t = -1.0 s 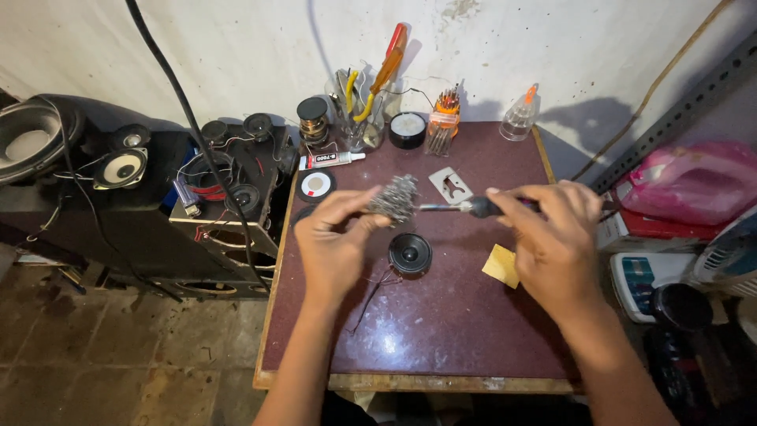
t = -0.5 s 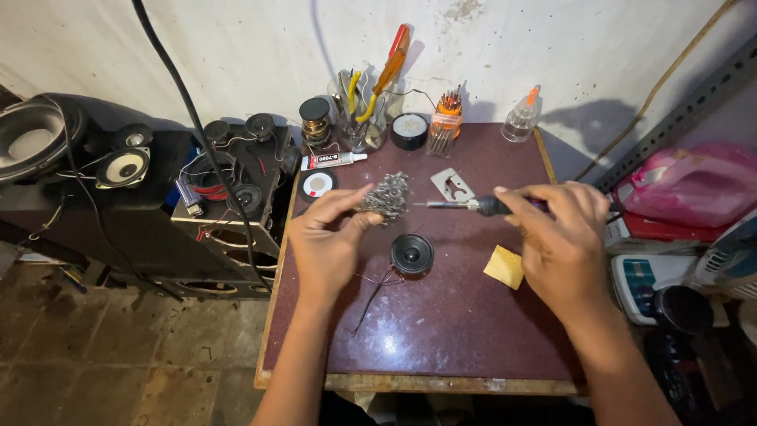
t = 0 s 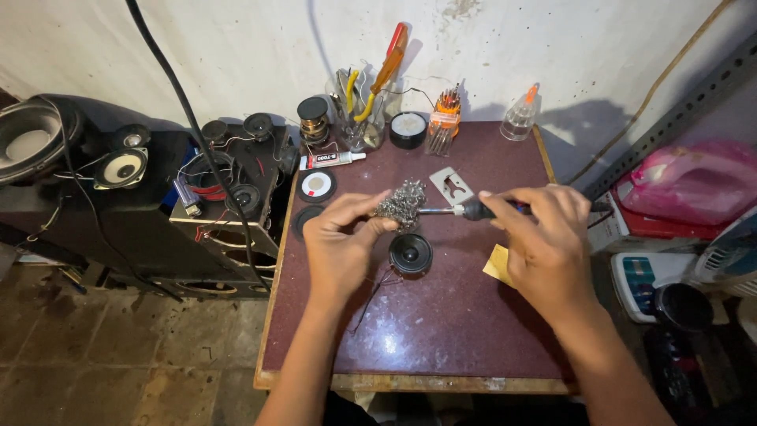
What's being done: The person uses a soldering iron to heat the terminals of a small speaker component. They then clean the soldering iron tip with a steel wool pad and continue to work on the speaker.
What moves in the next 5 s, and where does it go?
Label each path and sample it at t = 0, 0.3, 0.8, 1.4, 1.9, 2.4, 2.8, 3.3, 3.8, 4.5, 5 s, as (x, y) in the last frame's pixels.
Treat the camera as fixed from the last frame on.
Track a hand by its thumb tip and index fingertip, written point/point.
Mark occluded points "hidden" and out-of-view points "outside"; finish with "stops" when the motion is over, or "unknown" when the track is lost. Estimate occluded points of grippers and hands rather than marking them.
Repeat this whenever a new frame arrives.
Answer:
soldering iron: (474, 209) (475, 209) (472, 209) (497, 198) (512, 188) (510, 188) (512, 187) (519, 183) (518, 184) (516, 186) (512, 187)
steel wool pad: (402, 205) (402, 204) (399, 204) (370, 194) (389, 203) stops
small black speaker with wires: (409, 253) (409, 253) (409, 253) (409, 253) (410, 257) (411, 254) (431, 241) (442, 239) (435, 245) (431, 246) (447, 255)
left hand: (403, 220)/(388, 193) (404, 224)/(387, 193) (398, 222)/(385, 194) (374, 212)/(354, 183) (411, 253)/(401, 229) (426, 270)/(416, 233) (450, 250)/(439, 246) (464, 244)/(454, 232) (435, 271)/(444, 214) (426, 262)/(436, 218) (427, 274)/(456, 249)
right hand: (502, 213)/(485, 199) (501, 214)/(486, 199) (501, 212)/(486, 201) (519, 205)/(508, 192) (528, 202)/(525, 178) (528, 202)/(525, 178) (529, 201)/(525, 178) (535, 199)/(534, 174) (532, 199)/(531, 175) (530, 201)/(528, 176) (524, 201)/(523, 176)

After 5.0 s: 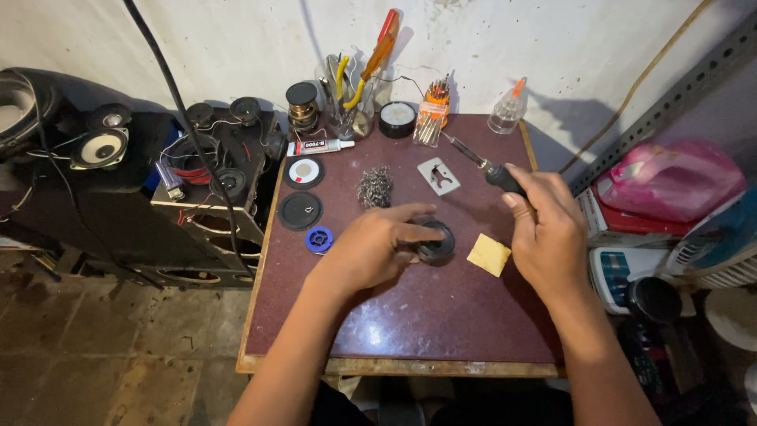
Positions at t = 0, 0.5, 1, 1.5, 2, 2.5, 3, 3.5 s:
soldering iron: (498, 175) (502, 174) (504, 172) (503, 174) (505, 171) (494, 175) (509, 212) (468, 212)
small black speaker with wires: (433, 241) (435, 242) (428, 239) (425, 235) (424, 235) (415, 223) (416, 236) (410, 254)
yellow square sponge: (488, 254) (488, 254) (488, 254) (488, 254) (488, 254) (488, 254) (486, 254) (451, 234)
left hand: (413, 260)/(442, 236) (424, 260)/(442, 233) (410, 259)/(437, 228) (412, 262)/(439, 215) (416, 263)/(430, 197) (411, 247)/(412, 195) (420, 268)/(417, 193) (407, 290)/(420, 189)
right hand: (509, 190)/(509, 165) (515, 187)/(513, 163) (516, 188)/(517, 164) (515, 189)/(515, 164) (514, 187)/(515, 165) (503, 190)/(504, 173) (503, 248)/(519, 241) (458, 240)/(480, 237)

